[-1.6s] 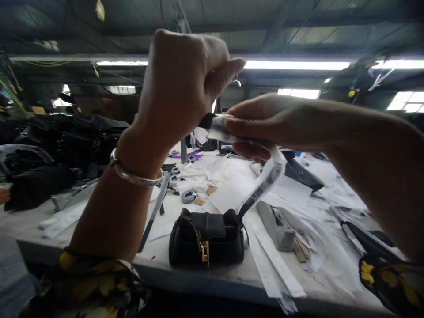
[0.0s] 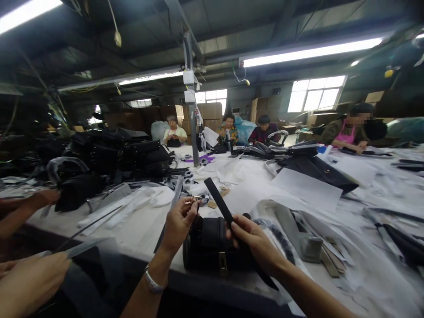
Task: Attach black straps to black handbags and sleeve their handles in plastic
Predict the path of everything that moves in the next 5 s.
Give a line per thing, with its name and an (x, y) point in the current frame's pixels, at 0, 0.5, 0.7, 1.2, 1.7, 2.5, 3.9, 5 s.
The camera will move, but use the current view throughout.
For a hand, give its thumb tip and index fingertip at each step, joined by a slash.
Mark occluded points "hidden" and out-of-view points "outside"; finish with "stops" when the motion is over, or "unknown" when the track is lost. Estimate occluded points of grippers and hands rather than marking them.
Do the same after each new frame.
black handbag with gold clasp: (215, 246) (209, 244) (208, 244) (219, 251) (222, 249) (227, 255) stops
black strap in plastic wrap: (255, 252) (250, 248) (251, 245) (256, 224) (225, 170) (264, 195) (247, 200) (252, 185)
left hand: (200, 204)/(198, 201) (192, 201)/(194, 193) (192, 204)/(197, 196) (213, 211)/(215, 200) (220, 212)/(222, 201) (221, 210)/(223, 202) (229, 215)/(230, 210) (226, 212)/(225, 208)
right hand: (231, 223)/(229, 231) (219, 223)/(220, 238) (218, 222)/(223, 239) (204, 206)/(203, 193) (231, 123)/(214, 132) (245, 194)/(234, 194) (245, 197)/(238, 200) (225, 202)/(220, 201)

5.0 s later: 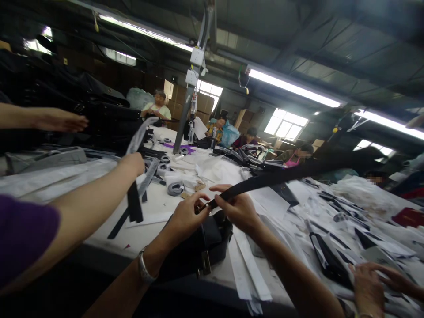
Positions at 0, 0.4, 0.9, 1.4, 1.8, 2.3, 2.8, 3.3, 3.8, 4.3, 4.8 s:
black handbag with gold clasp: (200, 249) (195, 252) (198, 250) (199, 250) (196, 249) (195, 250) (192, 249) (189, 239) (189, 239) (194, 242) (189, 243)
black strap in plastic wrap: (245, 186) (241, 169) (214, 204) (205, 209) (201, 208) (200, 208) (197, 204) (186, 205) (202, 203) (207, 189) (202, 193)
left hand: (212, 207)/(211, 202) (207, 220)/(209, 202) (203, 215)/(197, 201) (205, 219)/(201, 205) (204, 217)/(198, 198) (203, 216)/(199, 194) (184, 212)/(181, 201) (118, 235)/(112, 230) (153, 163)/(155, 159) (202, 206)/(202, 196) (177, 219)/(177, 208)
right hand: (217, 197)/(211, 194) (282, 131)/(269, 135) (222, 199)/(229, 209) (210, 203)/(219, 213) (211, 200)/(221, 209) (197, 213)/(200, 206) (200, 211)/(195, 205) (209, 206)/(200, 195) (192, 189)/(185, 187) (226, 143)/(223, 153) (239, 141)/(238, 151)

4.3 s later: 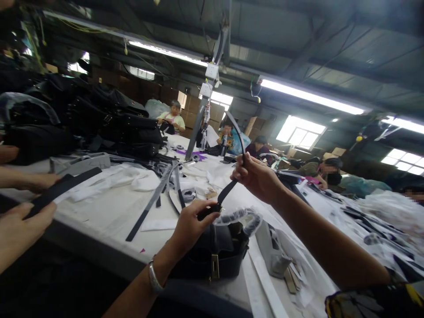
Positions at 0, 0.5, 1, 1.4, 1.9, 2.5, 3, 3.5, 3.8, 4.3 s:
black handbag with gold clasp: (212, 253) (206, 253) (201, 255) (200, 254) (202, 255) (204, 252) (206, 254) (203, 252) stops
black strap in plastic wrap: (224, 199) (218, 203) (216, 211) (206, 215) (201, 223) (205, 221) (203, 225) (198, 225) (197, 228) (193, 224)
left hand: (218, 216)/(218, 205) (193, 227)/(192, 215) (200, 228)/(200, 220) (197, 226)/(196, 215) (199, 228)/(198, 217) (200, 229)/(199, 219) (201, 235)/(200, 224) (198, 232)/(197, 221) (200, 232)/(198, 222) (188, 232)/(190, 223)
right hand: (245, 154)/(242, 164) (258, 153)/(256, 162) (237, 156)/(237, 164) (212, 210)/(218, 217) (205, 220)/(215, 226) (210, 219)/(220, 229) (204, 225)/(212, 234) (201, 223)/(214, 231) (202, 223)/(210, 228) (193, 234)/(189, 222)

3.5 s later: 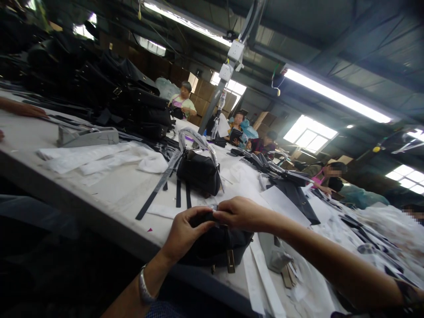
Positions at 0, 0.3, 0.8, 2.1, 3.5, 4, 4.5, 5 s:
black handbag with gold clasp: (220, 245) (219, 246) (220, 244) (212, 240) (218, 246) (222, 244) (246, 250) (243, 256)
black strap in plastic wrap: (212, 216) (210, 218) (207, 214) (232, 197) (232, 208) (240, 211) (263, 201) (274, 208)
left hand: (212, 222)/(210, 211) (213, 223)/(211, 212) (203, 221)/(203, 212) (196, 219)/(199, 214) (203, 228)/(199, 225) (223, 203)/(215, 210) (234, 200)/(230, 210) (238, 211)/(229, 219)
right hand: (216, 214)/(228, 224) (216, 214)/(223, 220) (206, 224)/(202, 212) (198, 226)/(202, 222) (205, 228)/(203, 220) (249, 220)/(248, 207) (278, 229)/(279, 216) (266, 205)/(251, 206)

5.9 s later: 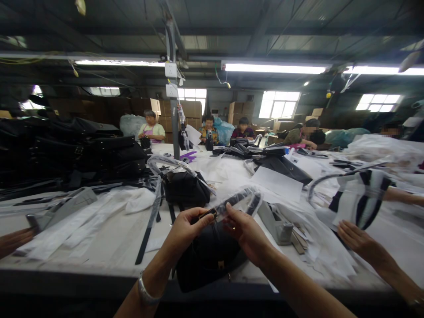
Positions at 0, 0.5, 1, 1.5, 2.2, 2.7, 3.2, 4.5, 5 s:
black handbag with gold clasp: (212, 254) (211, 255) (215, 255) (218, 250) (218, 252) (232, 230) (222, 230) (221, 225) (221, 225)
black strap in plastic wrap: (238, 196) (239, 197) (239, 194) (237, 191) (224, 195) (235, 186) (218, 181) stops
clear plastic sleeve: hidden hidden hidden hidden (170, 239) (170, 239) (176, 239) (211, 254) (200, 288)
left hand: (215, 216)/(215, 219) (213, 214)/(212, 217) (218, 212)/(215, 204) (215, 192)/(221, 193) (195, 233)/(196, 222) (226, 230)/(224, 220) (181, 238)/(181, 233) (215, 239)/(211, 229) (200, 267)/(199, 267)
right hand: (227, 206)/(223, 214) (235, 205)/(228, 212) (221, 218)/(214, 221) (194, 227)/(192, 229) (246, 221)/(252, 205) (232, 194)/(231, 192) (227, 217)/(222, 206) (213, 228)/(212, 230) (219, 269)/(217, 264)

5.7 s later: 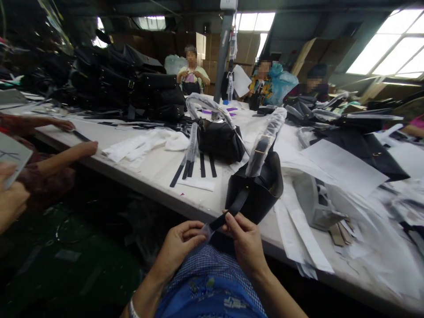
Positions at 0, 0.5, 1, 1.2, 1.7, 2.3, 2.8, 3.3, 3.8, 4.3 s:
black strap in plastic wrap: (268, 137) (262, 134) (253, 128) (252, 127) (267, 136) (261, 132) (262, 132) (263, 133) (263, 131) (267, 137)
clear plastic sleeve: (204, 235) (216, 245) (232, 216) (229, 214) (225, 223) (227, 217) (234, 208) (234, 210) (232, 217) (234, 209)
left hand: (207, 237)/(205, 227) (225, 220)/(224, 216) (235, 190)/(233, 188) (235, 190)/(232, 189) (238, 196)/(237, 196) (235, 196)/(234, 196) (237, 202)/(242, 198) (235, 223)/(243, 214) (241, 208)/(239, 208) (240, 214)/(232, 208)
right hand: (228, 217)/(222, 228) (238, 213)/(230, 220) (240, 195)/(236, 196) (238, 191)/(236, 196) (244, 198)/(237, 207) (240, 191)/(235, 202) (243, 188)/(241, 203) (244, 192)/(242, 210) (243, 194)/(240, 211) (337, 199)/(336, 207)

